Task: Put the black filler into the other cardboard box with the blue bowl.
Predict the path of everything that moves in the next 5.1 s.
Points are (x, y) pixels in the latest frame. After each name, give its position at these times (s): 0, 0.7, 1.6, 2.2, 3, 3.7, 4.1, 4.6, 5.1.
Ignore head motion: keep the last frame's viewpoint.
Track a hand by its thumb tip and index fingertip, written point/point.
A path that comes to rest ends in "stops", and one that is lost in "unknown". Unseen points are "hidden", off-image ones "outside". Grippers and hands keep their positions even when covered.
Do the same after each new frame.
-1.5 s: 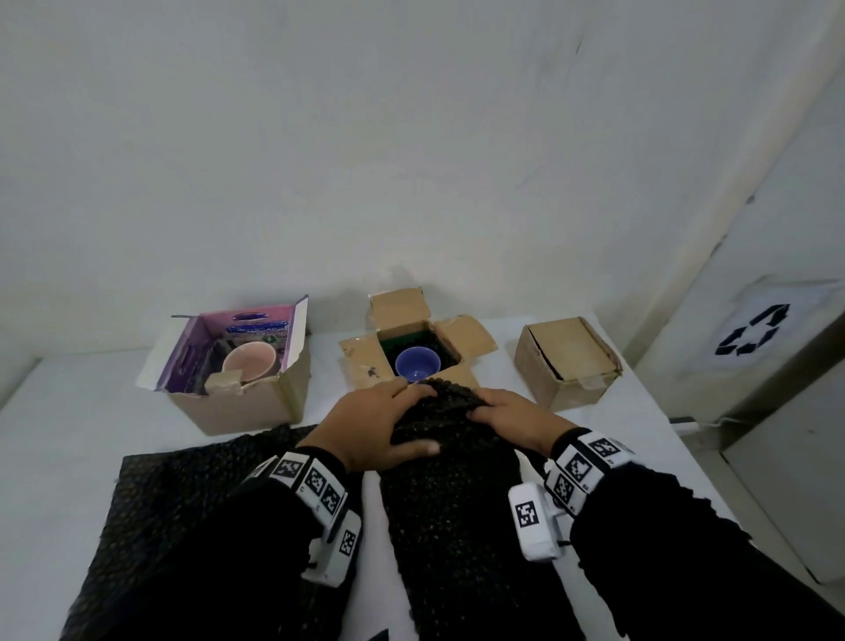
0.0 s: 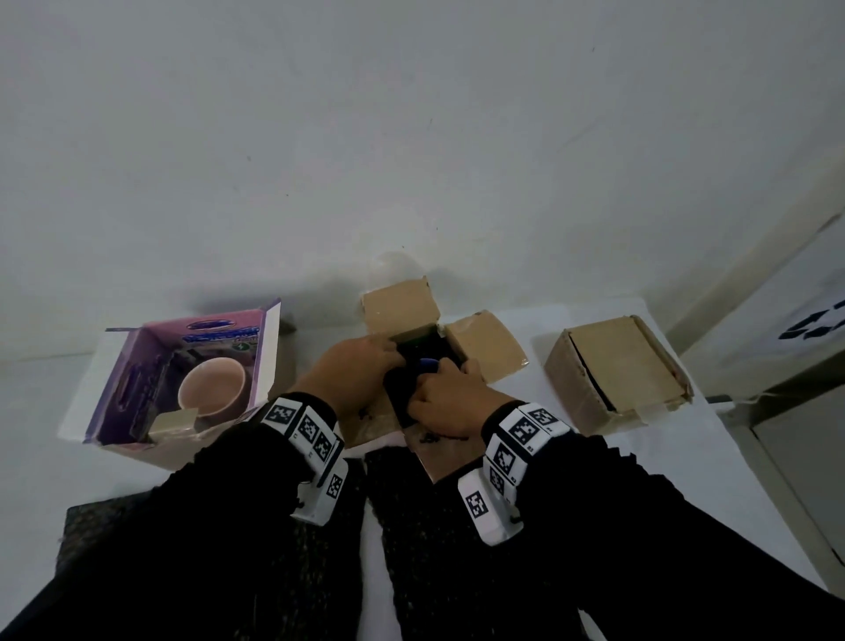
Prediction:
black bubble wrap sheet: (407, 377) (404, 384) (405, 383) (401, 392) (413, 410) (415, 412) (411, 410) (400, 408) (400, 409)
left hand: (384, 372)/(400, 369) (382, 373)/(391, 366) (393, 374)/(379, 380) (395, 376)/(381, 384) (413, 440)/(413, 411) (394, 430)/(393, 416) (403, 419)/(406, 401) (425, 436)/(379, 394) (422, 438)/(381, 396)
right hand: (416, 403)/(430, 423) (414, 407)/(418, 387) (414, 402)/(403, 391) (417, 413)/(406, 395) (435, 424)/(438, 413) (419, 427)/(442, 414) (412, 418)/(443, 391) (423, 428)/(418, 417) (429, 435)/(422, 418)

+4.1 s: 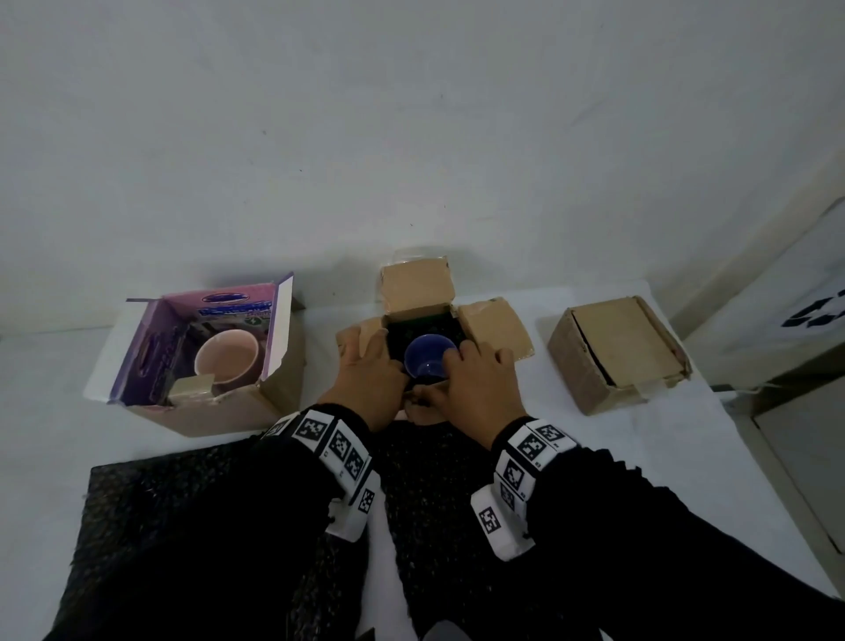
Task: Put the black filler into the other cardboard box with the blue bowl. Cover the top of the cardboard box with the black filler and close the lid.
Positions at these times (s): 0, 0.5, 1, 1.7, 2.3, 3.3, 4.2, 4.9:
small brown cardboard box: (428, 357) (423, 352) (425, 355) (430, 350) (427, 349) (437, 424) stops
black bubble wrap sheet: (417, 382) (407, 379) (406, 381) (404, 361) (404, 361) (404, 361) (404, 361) hidden
black bubble wrap sheet: (452, 526) (452, 526) (452, 526) (452, 526) (452, 526) (493, 630) (441, 202) (433, 319)
left hand: (410, 391)/(412, 375) (430, 404)/(387, 367) (428, 407)/(389, 369) (392, 396)/(402, 383) (405, 394)/(405, 377) (441, 506)/(427, 441) (327, 213)/(357, 167) (398, 409)/(398, 392)
right hand: (418, 389)/(448, 365) (429, 399)/(423, 389) (434, 406)/(428, 391) (461, 397)/(469, 372) (431, 356)/(456, 344) (486, 502)/(495, 475) (522, 213)/(517, 174) (463, 407)/(459, 380)

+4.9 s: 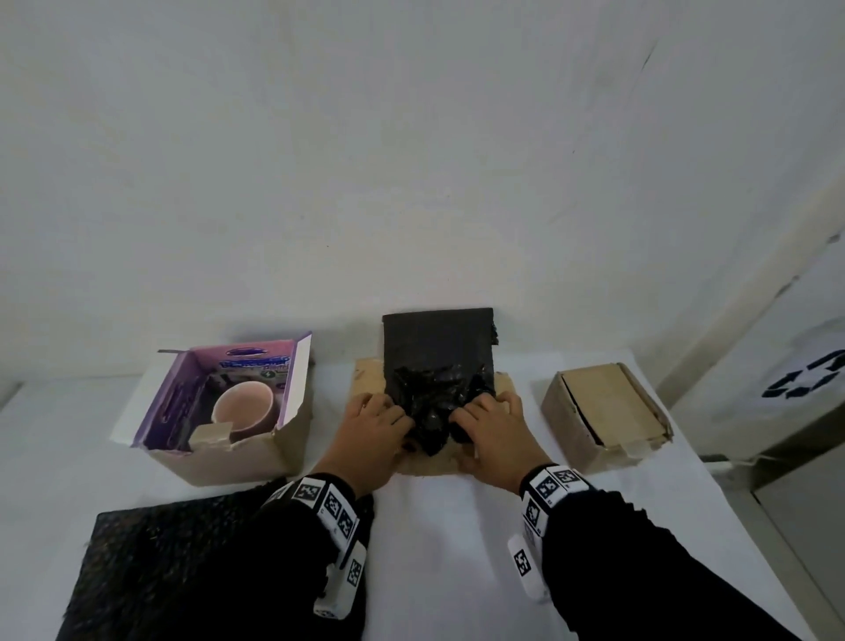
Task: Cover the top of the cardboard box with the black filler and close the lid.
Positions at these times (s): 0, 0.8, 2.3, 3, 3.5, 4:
black bubble wrap sheet: (438, 375) (439, 412) (445, 407) (445, 413) (445, 417) (441, 429)
left hand: (401, 462)/(401, 445) (411, 457)/(417, 448) (387, 496)/(403, 483) (413, 430)/(404, 401) (409, 382)/(391, 348) (421, 406)/(412, 352)
right hand: (462, 461)/(458, 435) (453, 486)/(467, 458) (449, 491)/(459, 479) (484, 367)/(510, 364) (486, 413)/(475, 389) (462, 406)/(459, 403)

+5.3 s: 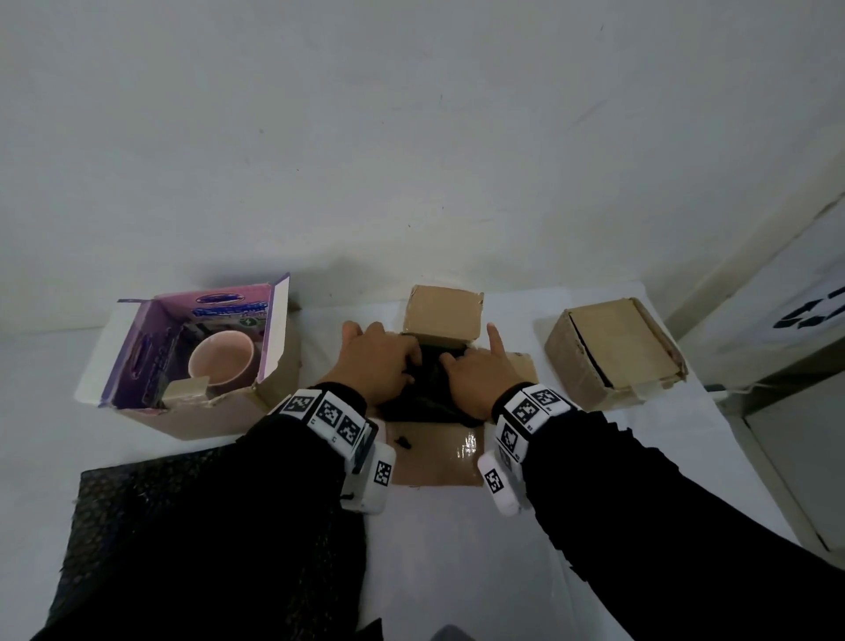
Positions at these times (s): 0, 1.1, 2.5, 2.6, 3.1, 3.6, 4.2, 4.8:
left hand: (411, 368)/(418, 355) (405, 396)/(401, 384) (408, 405)/(396, 404) (409, 407)/(398, 407) (425, 448)/(396, 416) (430, 445)/(403, 435) (425, 454)/(414, 411) (437, 447)/(417, 420)
right hand: (452, 373)/(455, 373) (462, 387)/(453, 374) (456, 404)/(480, 411) (457, 403)/(478, 403) (446, 400)/(447, 397) (421, 392)/(399, 373) (436, 376)/(424, 363) (446, 378)/(445, 366)

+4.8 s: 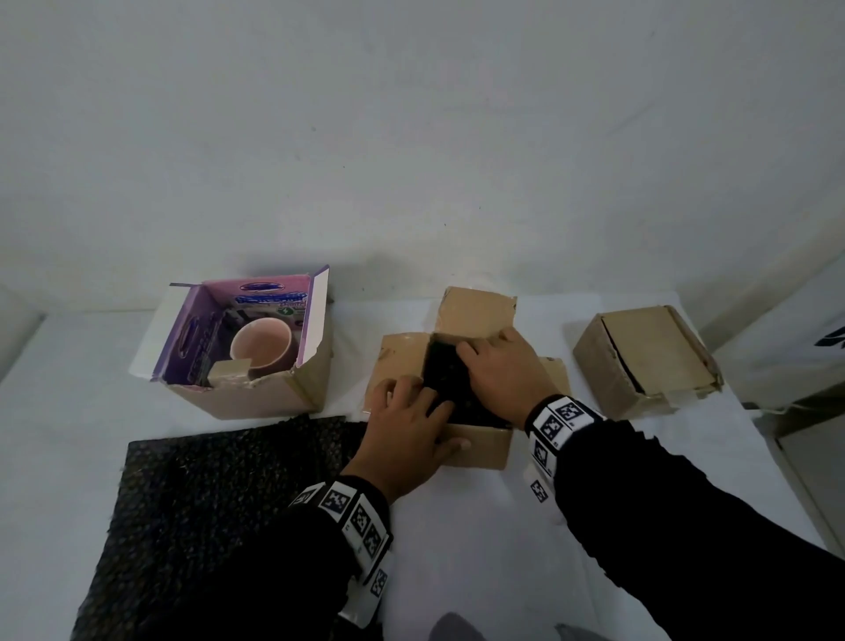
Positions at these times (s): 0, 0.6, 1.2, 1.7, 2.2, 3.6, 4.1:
left hand: (464, 440)/(445, 413) (456, 441)/(445, 425) (401, 380)/(363, 349) (438, 439)/(448, 398) (451, 409)/(440, 387) (450, 395)/(437, 411) (447, 396)/(439, 406)
right hand: (475, 374)/(474, 363) (481, 405)/(498, 409) (538, 397)/(578, 370) (497, 402)/(492, 380) (498, 414)/(500, 403) (478, 408)/(478, 409) (484, 429)/(469, 388)

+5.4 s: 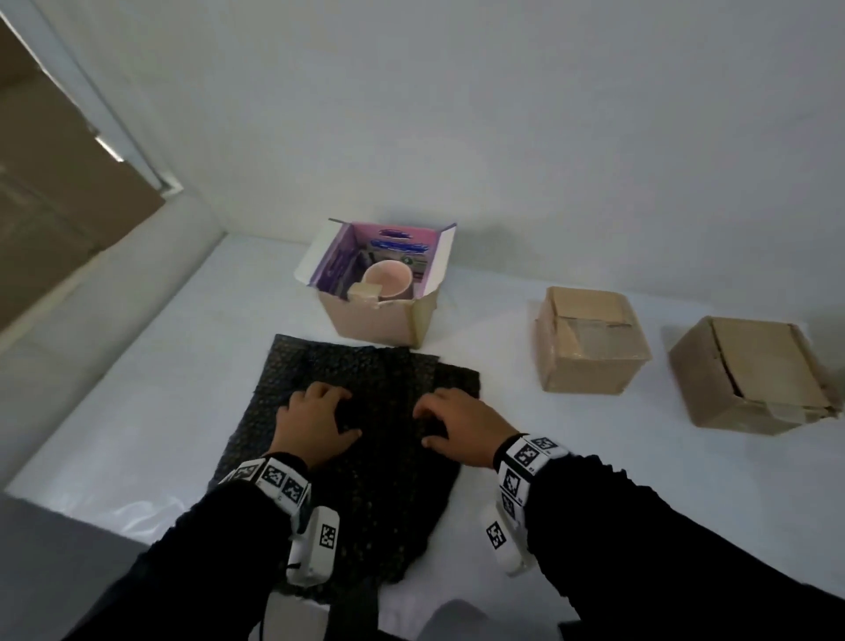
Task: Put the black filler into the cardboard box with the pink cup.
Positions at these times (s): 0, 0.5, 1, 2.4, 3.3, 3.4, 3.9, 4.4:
black bubble wrap sheet: (363, 449) (331, 435) (319, 399) (336, 235) (363, 241) (365, 241) (367, 257) (349, 252)
left hand: (360, 432)/(348, 395) (334, 441)/(327, 420) (328, 356)/(312, 344) (303, 214)/(320, 215) (351, 258)/(351, 260) (354, 254)/(355, 250) (358, 262)/(364, 263) (332, 302)/(343, 298)
right hand: (424, 440)/(417, 413) (359, 438)/(366, 428) (359, 353)/(368, 350) (394, 234)/(379, 222) (385, 252)/(384, 249) (380, 248)/(384, 237) (381, 255)/(393, 260) (366, 314)/(375, 320)

